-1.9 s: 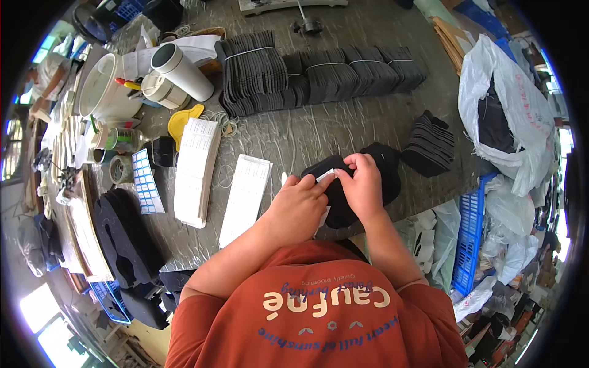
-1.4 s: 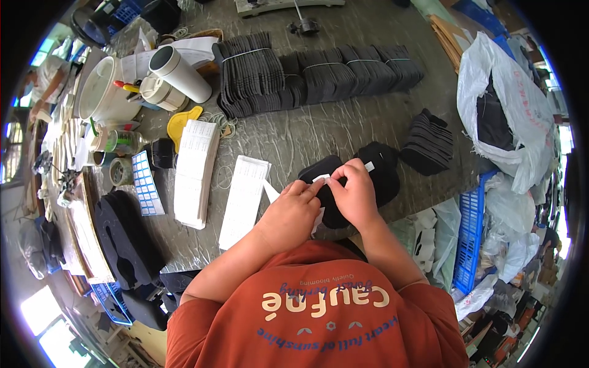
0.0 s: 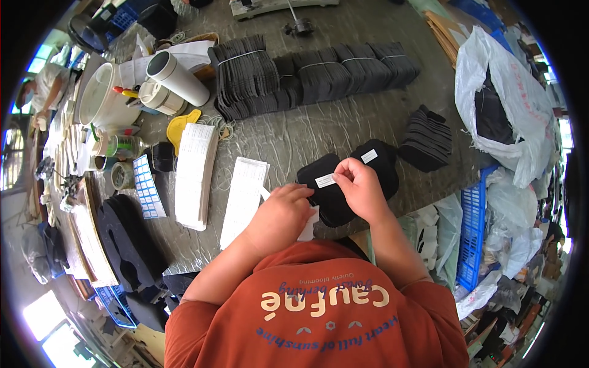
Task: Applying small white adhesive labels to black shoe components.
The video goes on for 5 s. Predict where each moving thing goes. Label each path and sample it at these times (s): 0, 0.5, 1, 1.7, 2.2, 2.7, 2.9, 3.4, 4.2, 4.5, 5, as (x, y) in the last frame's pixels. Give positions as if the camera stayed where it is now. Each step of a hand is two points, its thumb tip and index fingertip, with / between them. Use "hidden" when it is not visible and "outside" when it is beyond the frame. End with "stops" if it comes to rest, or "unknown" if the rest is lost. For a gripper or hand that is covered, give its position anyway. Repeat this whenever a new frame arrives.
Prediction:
white label backing sheet: (308, 225) (312, 223) (322, 211) (316, 211) (312, 221) (314, 221) (316, 219) (311, 226) (304, 227) (300, 224) (304, 235)
black shoe component: (329, 193) (329, 193) (332, 193) (379, 170) (379, 170) (379, 170) (379, 170) hidden hidden hidden hidden
black shoe component: hidden hidden hidden (323, 186) (323, 186) (323, 186) (323, 186) (339, 189) (378, 171) stops
small white label: (325, 180) (324, 178) (323, 173) (371, 160) (371, 160) (371, 160) (371, 160) hidden hidden hidden hidden
small white label: hidden hidden hidden (323, 191) (323, 176) (322, 175) (322, 174) (337, 169) (372, 156) stops
small white label: hidden hidden hidden hidden hidden hidden hidden hidden (315, 198) (312, 196) (322, 174)
left hand: (309, 211)/(303, 207) (313, 215)/(307, 210) (323, 207)/(314, 203) (311, 195)/(309, 194) (312, 214)/(306, 210) (314, 213)/(308, 209) (314, 211)/(310, 207) (307, 212)/(305, 208) (311, 201)/(297, 207) (304, 190)/(288, 203) (319, 219)/(306, 211)
right hand: (332, 177)/(336, 178) (331, 171)/(333, 171) (335, 166)/(342, 157) (331, 190)/(334, 188) (331, 170)/(333, 170) (329, 171)/(331, 170) (330, 171)/(334, 166) (349, 161)/(356, 159) (325, 185)/(327, 186) (320, 191)/(325, 192) (329, 169)/(332, 169)

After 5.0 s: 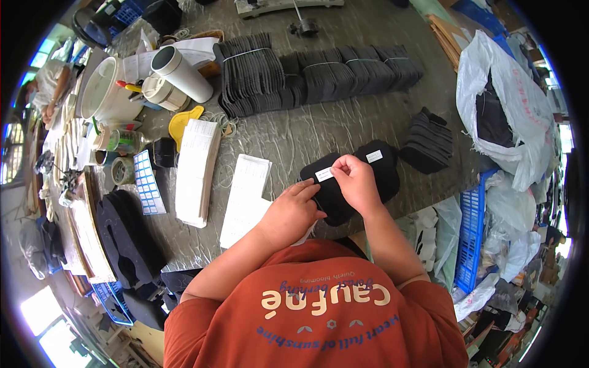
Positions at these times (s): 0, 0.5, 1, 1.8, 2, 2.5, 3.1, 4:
white label backing sheet: (305, 234) (304, 235) (310, 229) (315, 204) (305, 210) (303, 234) (312, 224) (309, 228)
black shoe component: (329, 191) (329, 191) (335, 193) (382, 171) (382, 171) (382, 171) (382, 171) hidden
black shoe component: hidden hidden hidden (330, 172) (330, 172) (330, 172) (330, 172) (368, 175)
small white label: (324, 174) (323, 174) (324, 171) (375, 158) (375, 158) (375, 158) (375, 158) hidden
small white label: hidden hidden hidden hidden hidden (330, 174) (323, 174) (364, 159)
left hand: (320, 218)/(307, 211) (323, 215)/(309, 207) (329, 208)/(314, 202) (309, 197)/(307, 177) (303, 196)/(299, 193) (308, 212)/(301, 209) (312, 214)/(308, 209) (311, 211)/(307, 204)
right hand: (331, 169)/(334, 169) (329, 169)/(332, 170) (334, 164)/(343, 158) (319, 210)/(323, 199) (316, 209)/(321, 199) (336, 172)/(338, 172) (329, 170)/(331, 171) (374, 154)/(380, 154)

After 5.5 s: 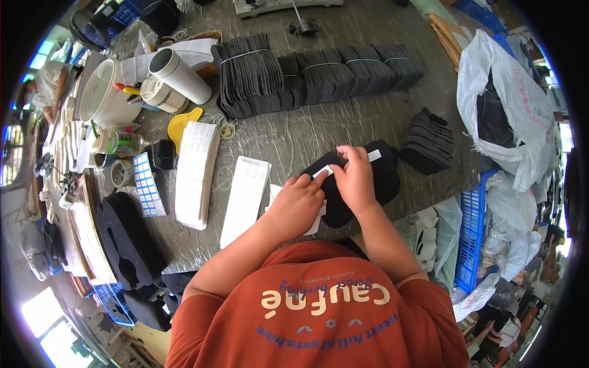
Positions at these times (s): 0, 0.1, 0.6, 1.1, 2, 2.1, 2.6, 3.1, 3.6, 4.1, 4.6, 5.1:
white label backing sheet: (316, 217) (318, 215) (318, 219) (323, 215) (302, 224) (308, 230) (312, 226) (272, 209) (319, 223) (315, 224) (304, 235) (310, 231)
black shoe component: (332, 192) (332, 192) (332, 192) (335, 194) (381, 171) (381, 171) (381, 171) (381, 171) (381, 171) hidden hidden hidden
black shoe component: hidden hidden hidden hidden (329, 194) (329, 194) (329, 194) (329, 194) (332, 192) (376, 159) stops
small white label: (323, 171) (323, 171) (321, 174) (323, 172) (378, 157) (378, 157) (378, 157) (378, 157) (378, 157) hidden hidden hidden
small white label: hidden hidden hidden hidden (324, 187) (328, 177) (324, 179) (324, 177) (325, 175) (376, 154) stops
small white label: hidden hidden hidden hidden hidden hidden hidden hidden hidden (323, 194) (328, 181) (324, 180)
left hand: (317, 206)/(313, 200) (314, 206)/(317, 200) (316, 212)/(312, 206) (319, 206)/(317, 201) (299, 192)/(292, 191) (313, 209)/(305, 205) (316, 218)/(308, 212) (317, 216)/(311, 207) (321, 208)/(314, 205) (313, 201)/(307, 200) (317, 221)/(297, 218) (322, 220)/(305, 214)
right hand: (333, 163)/(340, 151) (335, 163)/(340, 152) (329, 175)/(334, 174) (333, 166)/(341, 161) (330, 187)/(334, 189) (334, 177)/(337, 178) (330, 177)/(333, 179) (330, 176)/(333, 176) (336, 169)/(345, 163) (356, 175)/(358, 169) (334, 178)/(337, 180) (331, 177)/(333, 179)

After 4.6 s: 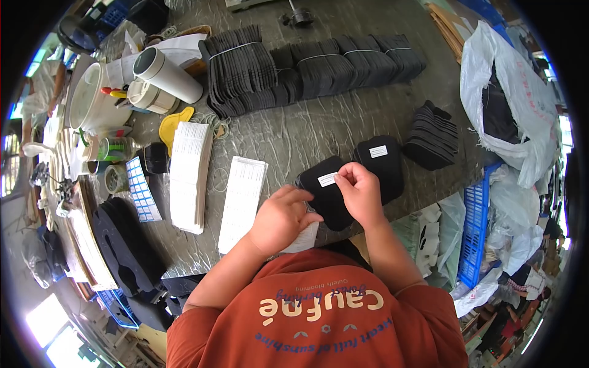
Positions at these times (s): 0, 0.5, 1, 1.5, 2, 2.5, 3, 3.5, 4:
white label backing sheet: (305, 237) (311, 232) (323, 219) (311, 224) (313, 205) (303, 203) (313, 227) (317, 223) (321, 218)
black shoe component: (328, 194) (328, 194) (335, 195) (373, 165) (390, 164) stops
small white label: (328, 179) (324, 178) (325, 174) (375, 153) (383, 148) stops
left hand: (318, 223)/(297, 220) (323, 221)/(305, 215) (330, 213)/(313, 208) (319, 197)/(302, 202) (299, 167)/(290, 186) (297, 196)/(290, 196) (312, 224)/(305, 218) (312, 221)/(307, 215) (315, 214)/(310, 209)
right hand: (335, 176)/(338, 178) (331, 176)/(334, 177) (338, 171)/(346, 163) (369, 169)/(384, 151) (313, 220)/(321, 193) (320, 205)/(323, 204) (330, 177)/(330, 177) (329, 175)/(329, 175) (333, 172)/(343, 162)

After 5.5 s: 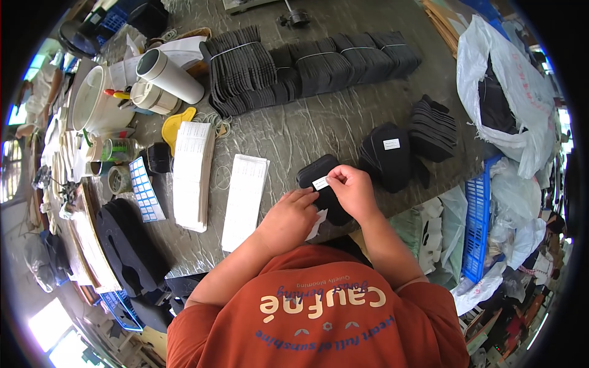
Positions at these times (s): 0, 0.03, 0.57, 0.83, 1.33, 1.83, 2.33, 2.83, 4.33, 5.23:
black shoe component: (326, 193) (326, 193) (326, 193) (331, 191) (391, 150) (391, 150) (391, 150) (391, 150) hidden hidden
small white label: (320, 183) (320, 183) (321, 179) (322, 179) (388, 144) (388, 144) (388, 144) (388, 144) hidden hidden
small white label: hidden hidden hidden hidden (318, 190) (327, 180) (321, 179) (322, 177) (383, 145) (383, 145)
small white label: hidden hidden hidden hidden hidden hidden hidden hidden (316, 192) (322, 177)
left hand: (314, 219)/(308, 215) (314, 219)/(308, 215) (318, 217)/(313, 213) (319, 216)/(314, 211) (309, 198)/(308, 197) (312, 215)/(307, 213) (310, 215)/(306, 211) (311, 217)/(310, 210) (304, 194)/(299, 200) (313, 217)/(305, 213)
right hand: (328, 178)/(329, 178) (327, 178)/(329, 178) (328, 176)/(337, 164) (334, 170)/(341, 164) (375, 161)/(379, 157) (333, 178)/(335, 178) (327, 177)/(328, 177) (328, 176)/(335, 165) (319, 195)/(323, 193) (327, 174)/(330, 175)

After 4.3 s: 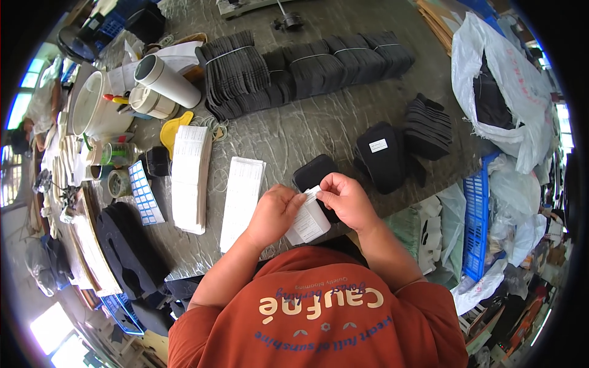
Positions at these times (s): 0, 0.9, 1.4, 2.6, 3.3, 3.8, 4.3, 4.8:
white label backing sheet: (308, 221) (310, 223) (313, 216) (297, 211) (284, 211) (281, 217) (268, 220) (264, 221)
black shoe component: (316, 176) (316, 176) (316, 176) (354, 168) (360, 168) stops
small white label: (312, 192) (318, 178) (319, 176) (354, 161) stops
left hand: (299, 194)/(296, 200) (310, 218)/(302, 214) (313, 213)/(308, 207) (285, 191)/(282, 199) (280, 196)/(276, 199) (273, 201)/(267, 210) (301, 232)/(293, 227) (302, 229)/(298, 222)
right hand: (315, 195)/(319, 194) (323, 175)/(326, 176) (324, 175)/(335, 163) (356, 164)/(368, 135) (299, 211)/(303, 201) (301, 209)/(307, 207) (309, 186)/(313, 185) (309, 185)/(313, 184)

